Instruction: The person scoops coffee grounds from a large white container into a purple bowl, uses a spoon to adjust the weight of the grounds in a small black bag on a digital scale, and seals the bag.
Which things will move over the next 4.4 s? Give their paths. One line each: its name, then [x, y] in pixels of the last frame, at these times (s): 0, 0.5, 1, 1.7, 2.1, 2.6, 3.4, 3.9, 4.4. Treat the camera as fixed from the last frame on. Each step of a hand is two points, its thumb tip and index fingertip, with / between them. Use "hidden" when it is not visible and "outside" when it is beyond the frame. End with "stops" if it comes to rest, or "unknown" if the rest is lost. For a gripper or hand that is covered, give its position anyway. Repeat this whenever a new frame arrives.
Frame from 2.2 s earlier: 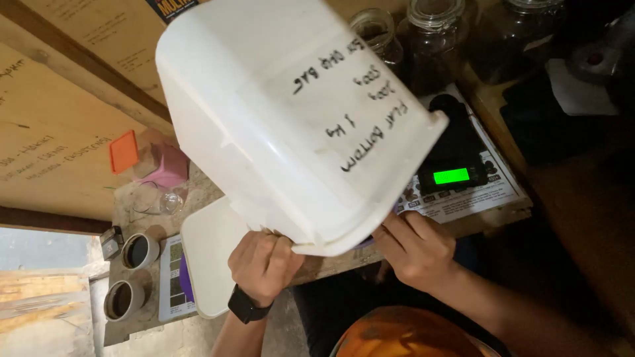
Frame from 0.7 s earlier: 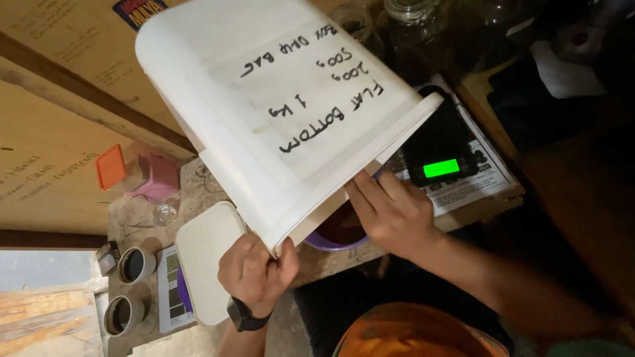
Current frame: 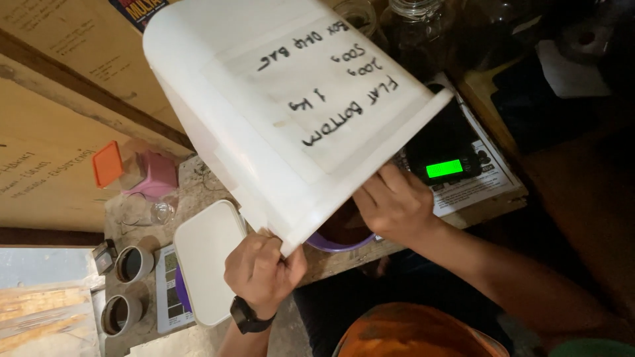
large white plastic container: [293, 114] [293, 112] [327, 148] [319, 155] [274, 129] [247, 148] [164, 172] [176, 175] [176, 174]
metal scoop: hidden hidden hidden hidden [330, 160] [288, 185] [236, 186] [244, 197] [239, 200]
left hand: [284, 236]/[280, 246] [284, 236]/[276, 247] [292, 256]/[302, 262] [291, 260]/[296, 262] [248, 231]/[248, 258] [232, 225]/[221, 249] [176, 231]/[166, 229] [181, 233]/[172, 227] [179, 223]/[169, 218]
right hand: [373, 172]/[374, 207] [349, 192]/[360, 213] [385, 198]/[390, 224] [369, 186]/[373, 206] [378, 180]/[361, 169] [340, 203]/[322, 197] [255, 173]/[238, 180] [259, 169]/[261, 176] [228, 171]/[216, 174]

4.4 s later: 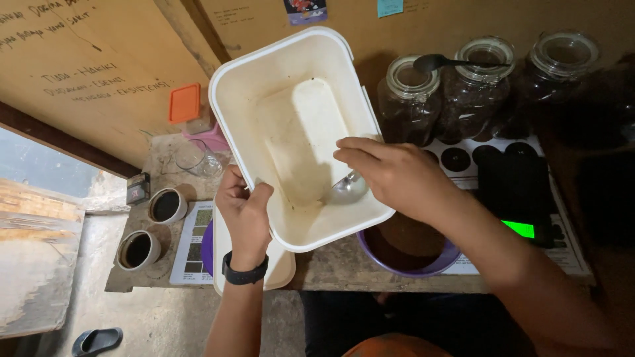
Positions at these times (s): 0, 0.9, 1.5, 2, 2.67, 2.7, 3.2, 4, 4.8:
large white plastic container: [298, 141] [299, 136] [303, 123] stops
metal scoop: [344, 188] [310, 145] [310, 145] [310, 145] [310, 145] [310, 145] [310, 145] [310, 145] hidden
white rectangular lid: [275, 263] [275, 263] [275, 263] [275, 263] [252, 237] [252, 238] [244, 240] [174, 132] [301, 105]
left hand: [262, 187]/[256, 179] [261, 142]/[257, 134] [266, 127]/[265, 118] [249, 130]/[240, 129] [294, 288]/[297, 276] [292, 289]/[295, 274] [273, 289]/[274, 279] [181, 228]/[164, 217] [260, 164]/[266, 168]
right hand: [355, 158]/[341, 156] [454, 242]/[449, 226] [469, 247]/[467, 232] [467, 248]/[468, 228] [469, 251]/[471, 231] [471, 252]/[472, 232] [482, 254]/[482, 233] [386, 175]/[369, 153] [356, 130]/[356, 99]

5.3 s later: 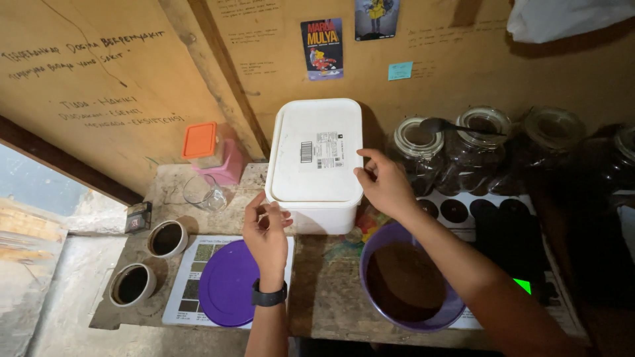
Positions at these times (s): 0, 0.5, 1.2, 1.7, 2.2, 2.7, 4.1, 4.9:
small black bag: hidden hidden [633, 262] [613, 259] outside [476, 282] [411, 277] [396, 269]
left hand: [272, 205]/[264, 195] [276, 203]/[256, 188] [349, 226]/[324, 206] [380, 236]/[366, 219] [374, 233]/[363, 221] [418, 257]/[404, 215] [365, 267]/[359, 256] [350, 262]/[345, 254]
right hand: [359, 171]/[359, 154] [355, 176]/[355, 160] [596, 287]/[604, 276] [573, 282]/[603, 279] outside [514, 293]/[499, 280] [608, 258]/[606, 264] [591, 252]/[618, 258]

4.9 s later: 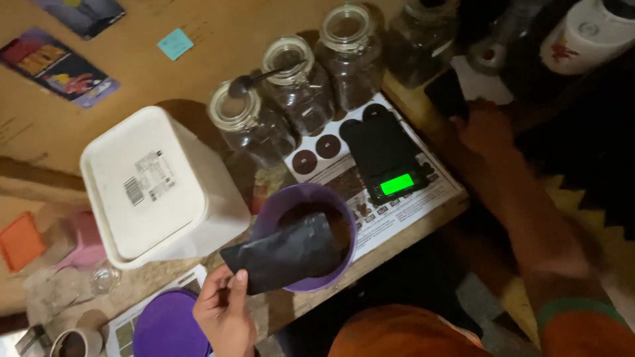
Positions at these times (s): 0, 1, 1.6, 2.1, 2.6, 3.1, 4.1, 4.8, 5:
small black bag: [281, 254] [269, 271] [272, 253] [280, 240] [261, 253] [260, 256] [277, 249] [279, 258] [277, 263]
left hand: [240, 273]/[234, 266] [285, 273]/[280, 284] [293, 270]/[298, 284] [300, 270]/[299, 288] [274, 267]/[276, 227] [278, 255]/[252, 232] [236, 265]/[219, 260] [235, 290]/[237, 291] [231, 301]/[238, 309]
right hand: [453, 117]/[473, 110] [303, 281]/[295, 267] [307, 283]/[303, 268] [326, 250]/[322, 243] [315, 261]/[291, 257] [314, 266]/[319, 259] [321, 252]/[327, 261] [332, 245]/[356, 257] [321, 265]/[321, 272]

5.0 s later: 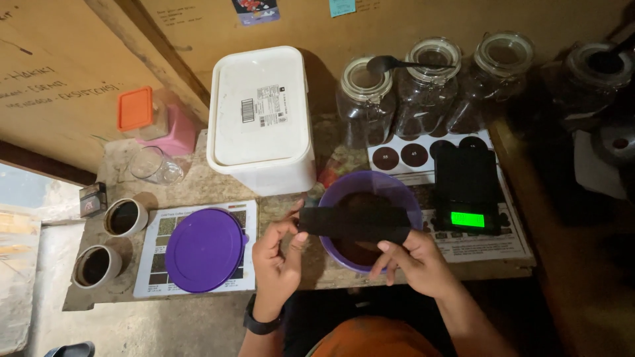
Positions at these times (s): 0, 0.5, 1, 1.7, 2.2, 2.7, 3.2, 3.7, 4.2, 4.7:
small black bag: [354, 222] [330, 225] [301, 220] [285, 222] [280, 223] [280, 223] [302, 212] [317, 206] [298, 206] [295, 208]
black spoon: [404, 64] [404, 64] [404, 64] [391, 157] [382, 216] [378, 234] [400, 214] [373, 204] [398, 206] [385, 228]
left hand: [302, 233]/[301, 244] [357, 245]/[336, 206] [330, 232]/[314, 211] [316, 233]/[282, 208] [311, 234]/[284, 208] [314, 235]/[282, 210] [336, 223]/[309, 202] [344, 213]/[326, 194] [322, 210]/[310, 195] [320, 208]/[300, 194]
right hand: [381, 246]/[377, 252] [364, 259]/[363, 265] [426, 123]/[426, 116] [449, 86]/[433, 84] [412, 229]/[390, 216] [392, 233]/[399, 241] [426, 208]/[412, 215] [388, 210]/[373, 208] [431, 214]/[417, 211] [407, 235]/[403, 234]

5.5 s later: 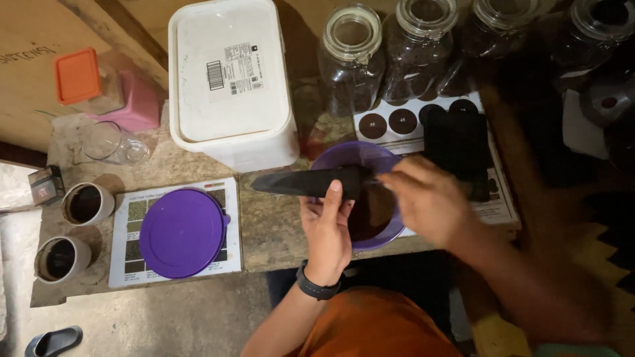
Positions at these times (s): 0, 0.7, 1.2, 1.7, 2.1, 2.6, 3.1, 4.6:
small black bag: [308, 182] [282, 190] [279, 190] [304, 183] [314, 181] [305, 180] [316, 182] [368, 178]
black spoon: [373, 179] [385, 182] [375, 200] [393, 180] [380, 178] [408, 176] [402, 180] hidden
left hand: [336, 188]/[317, 172] [305, 194]/[293, 182] [301, 189]/[285, 177] [329, 182]/[317, 172] [332, 185]/[331, 174] [322, 189]/[320, 179] [331, 190]/[335, 176] [340, 162]/[384, 177]
right hand: [393, 187]/[381, 181] [397, 189]/[390, 185] [387, 196]/[388, 200] [412, 176]/[406, 178] [415, 188]/[394, 184] [447, 176]/[433, 175] [441, 193]/[421, 185] [402, 182]/[399, 186]

